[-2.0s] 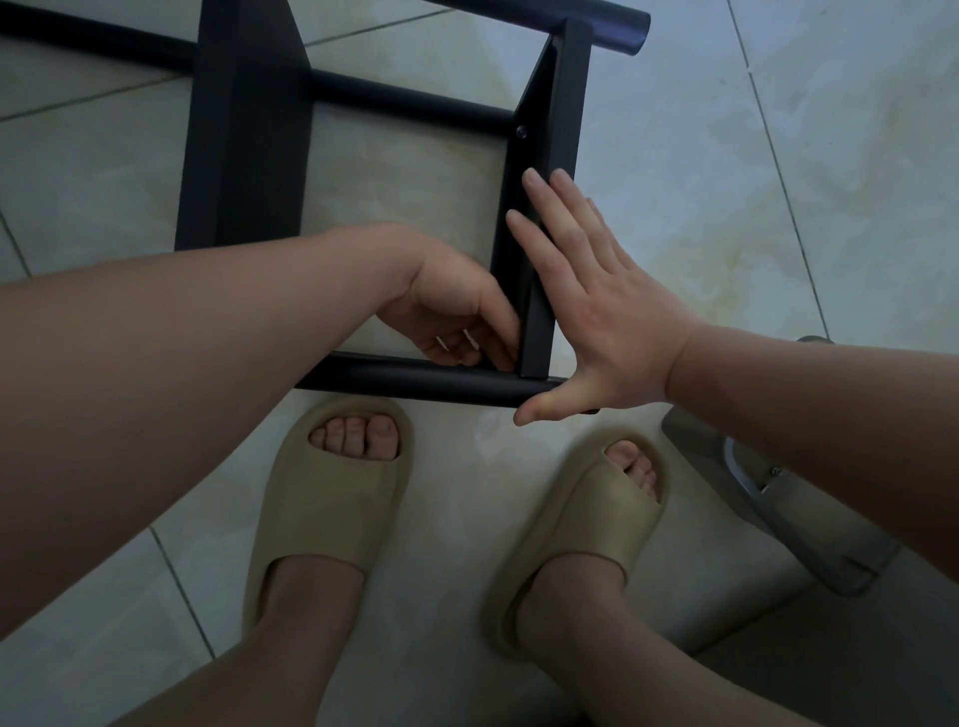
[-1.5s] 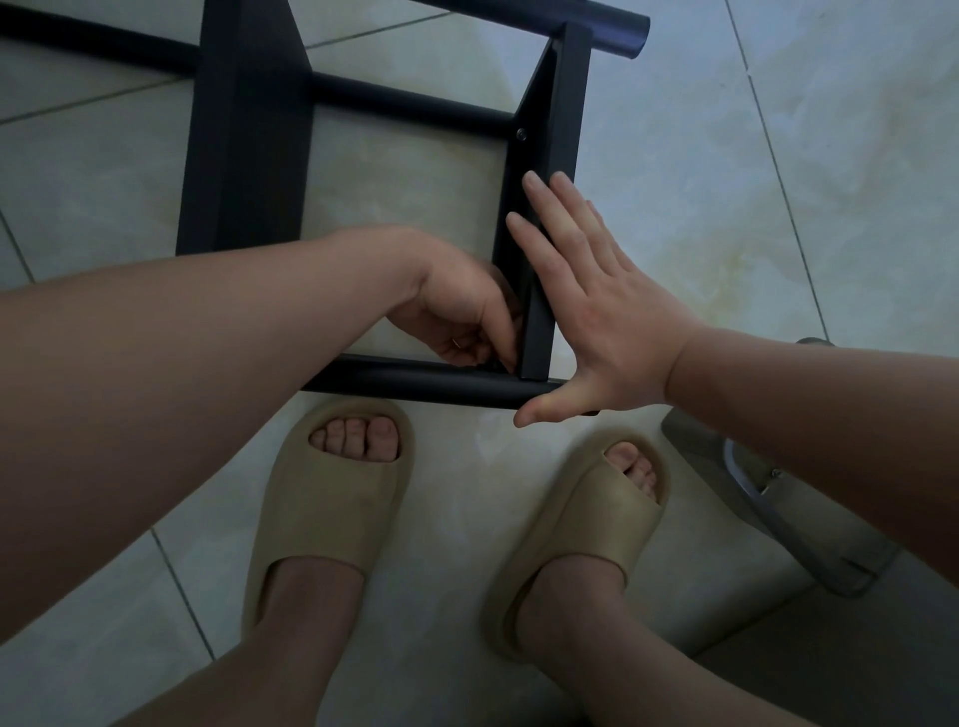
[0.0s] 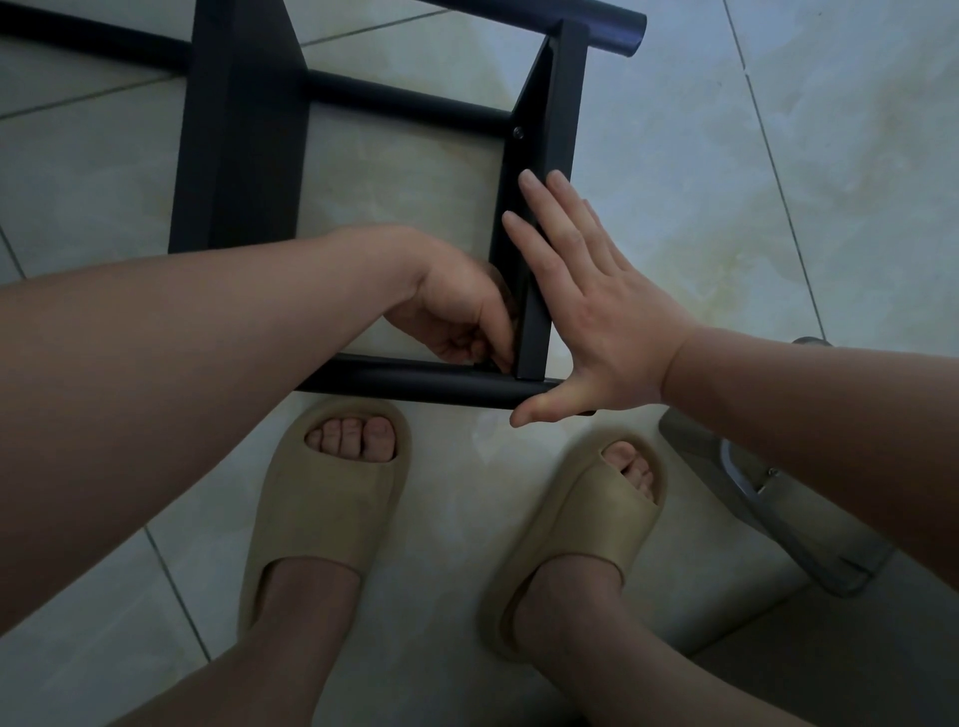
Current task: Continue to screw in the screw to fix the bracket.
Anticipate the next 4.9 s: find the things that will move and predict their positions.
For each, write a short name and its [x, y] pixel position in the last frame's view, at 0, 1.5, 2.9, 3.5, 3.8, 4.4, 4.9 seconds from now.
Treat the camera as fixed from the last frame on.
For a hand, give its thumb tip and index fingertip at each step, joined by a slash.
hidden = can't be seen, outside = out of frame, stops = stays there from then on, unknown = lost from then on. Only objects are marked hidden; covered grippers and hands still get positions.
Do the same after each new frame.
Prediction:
black metal shelf rack: [244, 138] [71, 604] [197, 143] [197, 143] [197, 143] [197, 143] hidden
left hand: [504, 369]/[515, 363] [412, 282]/[314, 287] outside [775, 419]/[735, 382] [749, 409]/[730, 406] [793, 458]/[723, 448] [859, 425]/[746, 420]
right hand: [495, 398]/[517, 209] [545, 395]/[588, 106] outside [789, 471]/[759, 453] [772, 500]/[750, 491] [895, 477]/[844, 442] outside

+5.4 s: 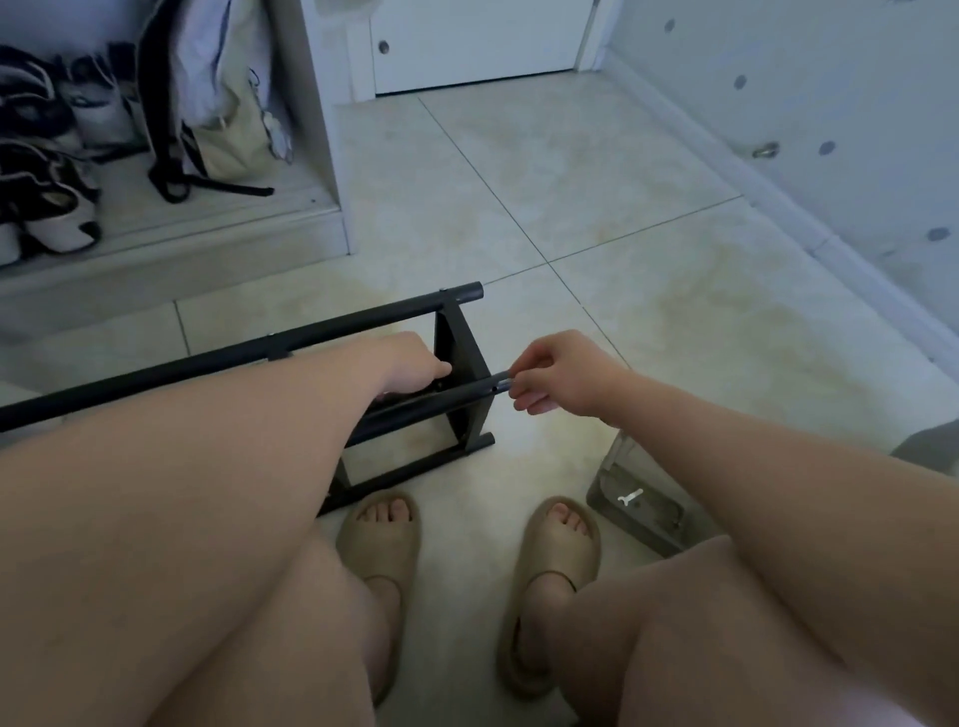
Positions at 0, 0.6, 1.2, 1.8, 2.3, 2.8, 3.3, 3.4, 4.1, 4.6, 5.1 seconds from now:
black metal shelf rack: [279, 351] [335, 459] [338, 458] [338, 460] [338, 460] [341, 459] [276, 364] stops
left hand: [447, 362]/[426, 380] [481, 372]/[474, 391] [483, 365]/[477, 388] [484, 369]/[477, 388] [484, 368]/[477, 388] [484, 365]/[475, 381] [505, 343]/[493, 327] [556, 353]/[549, 335] [613, 459]/[595, 446] [608, 451]/[601, 460] [614, 450]/[598, 453]
right hand: [527, 386]/[520, 386] [519, 387]/[518, 387] [520, 389]/[516, 390] [507, 385]/[496, 390] [502, 388]/[500, 393] [490, 382]/[516, 377] [563, 393]/[571, 369] [601, 409]/[610, 365] [681, 508]/[647, 485] [674, 496]/[669, 492] [668, 492]/[665, 489]

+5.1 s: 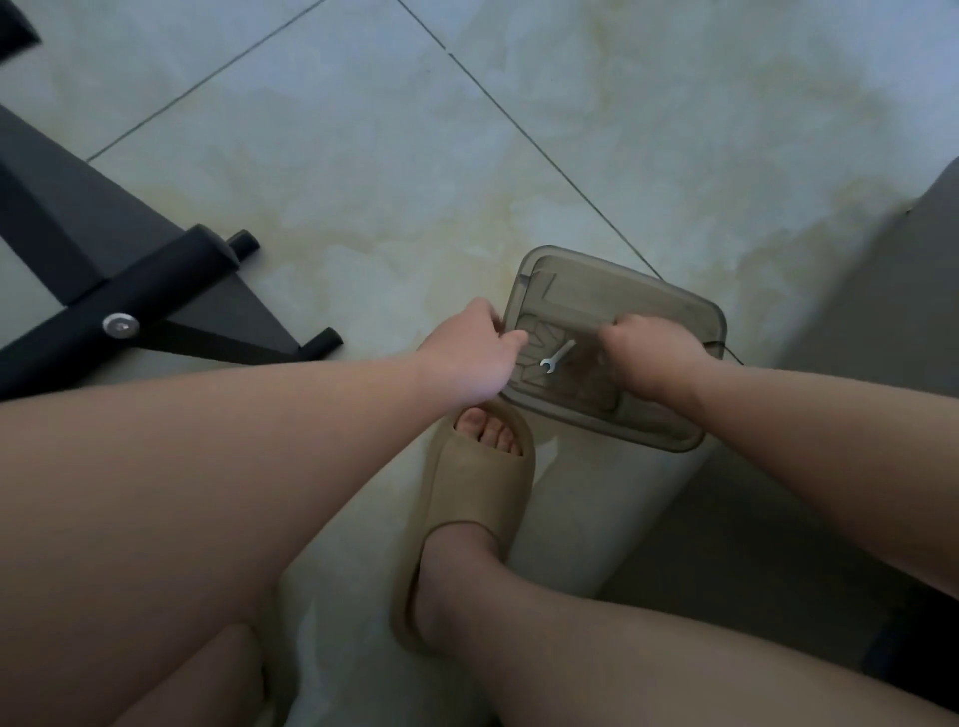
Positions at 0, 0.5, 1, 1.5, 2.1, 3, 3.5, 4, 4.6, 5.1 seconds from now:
black metal shelf rack: [82, 270] [82, 270] [82, 270] outside outside outside outside outside outside outside
small metal nut: hidden [543, 215] outside hidden hidden hidden hidden hidden hidden hidden
left hand: [521, 326]/[500, 332] [289, 161]/[365, 258] outside [37, 419]/outside [55, 557]/[12, 503] outside outside outside outside outside
right hand: [617, 351]/[613, 345] [530, 227]/[501, 205] unknown

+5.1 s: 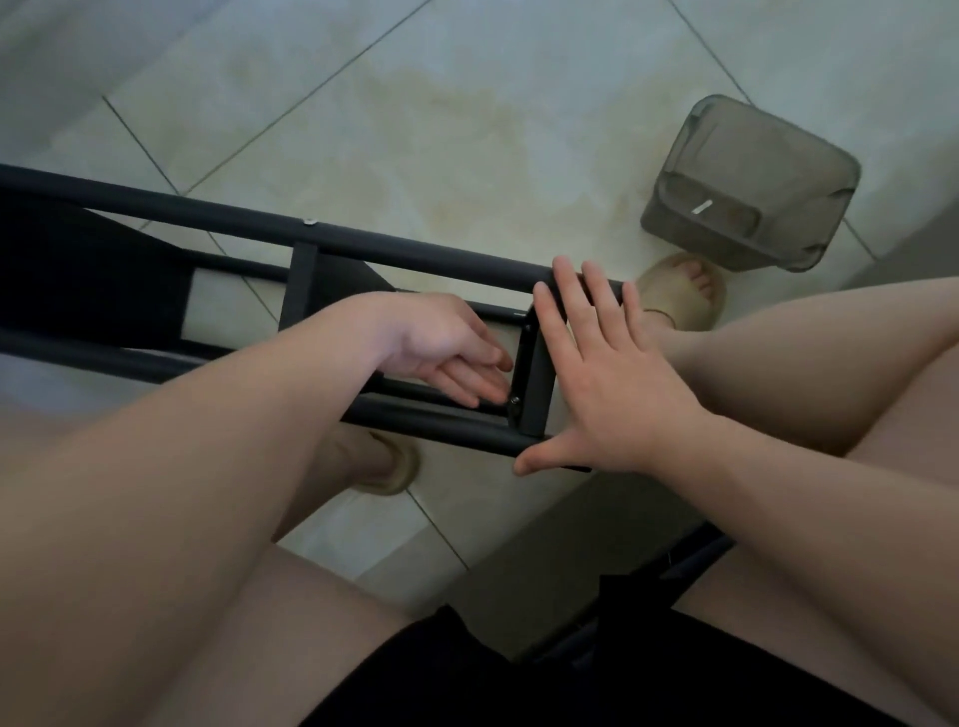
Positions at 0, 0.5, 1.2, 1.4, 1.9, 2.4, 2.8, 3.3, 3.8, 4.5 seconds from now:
left hand: [498, 357]/[507, 369] [525, 396]/[531, 390] [517, 416]/[522, 415] stops

